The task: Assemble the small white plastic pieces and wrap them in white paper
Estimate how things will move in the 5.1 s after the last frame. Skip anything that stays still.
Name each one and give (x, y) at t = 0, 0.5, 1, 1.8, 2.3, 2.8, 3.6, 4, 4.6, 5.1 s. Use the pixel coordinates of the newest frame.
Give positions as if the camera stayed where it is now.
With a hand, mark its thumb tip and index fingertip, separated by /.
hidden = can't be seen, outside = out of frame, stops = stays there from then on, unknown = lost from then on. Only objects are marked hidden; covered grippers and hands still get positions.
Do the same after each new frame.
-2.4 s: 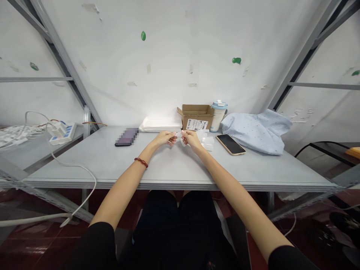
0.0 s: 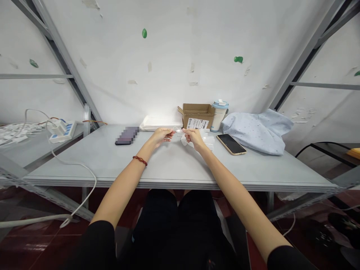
small clear packet with white piece: (178, 133) (178, 133) (177, 135) (177, 134) (175, 133) (167, 133) (157, 134) hidden hidden hidden
right hand: (181, 128)/(187, 135) (179, 129)/(184, 137) (178, 131)/(182, 140) (179, 129)/(185, 137) (178, 132)/(180, 134) (181, 140)/(180, 137) (182, 143)/(181, 140) (183, 142)/(181, 139) (183, 141)/(182, 140) (183, 132)/(181, 134)

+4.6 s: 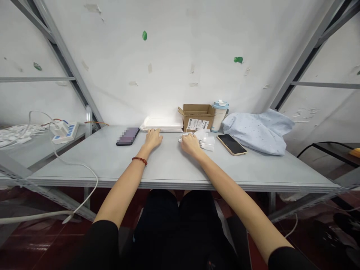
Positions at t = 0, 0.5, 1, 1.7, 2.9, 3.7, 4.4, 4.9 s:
left hand: (162, 136)/(161, 130) (172, 135)/(172, 137) (173, 134)/(172, 136) (174, 134)/(172, 136) (174, 137)/(173, 140) stops
right hand: (183, 142)/(183, 141) (183, 133)/(181, 135) (183, 132)/(181, 134) (183, 132)/(181, 134) (182, 134)/(180, 138) (181, 135)/(179, 137) stops

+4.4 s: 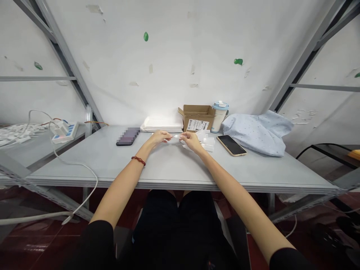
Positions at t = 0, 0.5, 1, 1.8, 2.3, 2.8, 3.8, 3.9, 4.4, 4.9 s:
small clear packet with white piece: (175, 138) (176, 138) (172, 137) (154, 136) stops
left hand: (175, 136)/(171, 138) (175, 137)/(172, 139) (170, 134)/(167, 136) (148, 136)/(146, 135) (148, 135)/(146, 134) (169, 136)/(167, 138) (176, 136)/(173, 138) (176, 137)/(174, 139) (177, 138)/(175, 140) (177, 141)/(174, 143)
right hand: (180, 136)/(178, 137) (180, 137)/(178, 137) (178, 139)/(178, 138) (181, 149)/(183, 143) (183, 150)/(184, 148) (178, 142)/(180, 145) stops

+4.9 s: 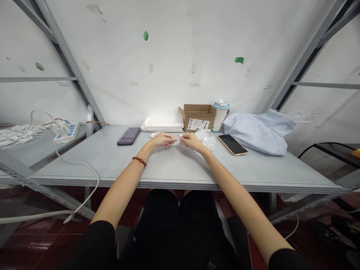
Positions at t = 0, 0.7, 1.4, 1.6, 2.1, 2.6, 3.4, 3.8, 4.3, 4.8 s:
small clear packet with white piece: (178, 140) (177, 143) (176, 143) (176, 141) (175, 139) (176, 140) (172, 137) (159, 137) (156, 136) hidden
left hand: (177, 140)/(175, 142) (178, 144)/(176, 145) (177, 141)/(174, 145) (176, 139)/(173, 143) (174, 137)/(171, 140) (176, 140)/(172, 142) (168, 136)/(166, 137) (156, 136)/(153, 136) (152, 139)/(150, 138) unknown
right hand: (180, 139)/(180, 144) (179, 142)/(178, 145) (177, 141)/(178, 142) (177, 140)/(178, 141) (177, 137)/(180, 142) (179, 139)/(182, 145) (179, 140)/(179, 139) (182, 142)/(182, 138) (184, 144)/(183, 139) (185, 144)/(183, 140)

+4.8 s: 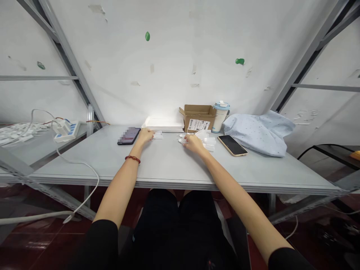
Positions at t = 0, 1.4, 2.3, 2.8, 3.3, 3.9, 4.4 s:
right hand: (185, 144)/(183, 140) (185, 131)/(186, 139) stops

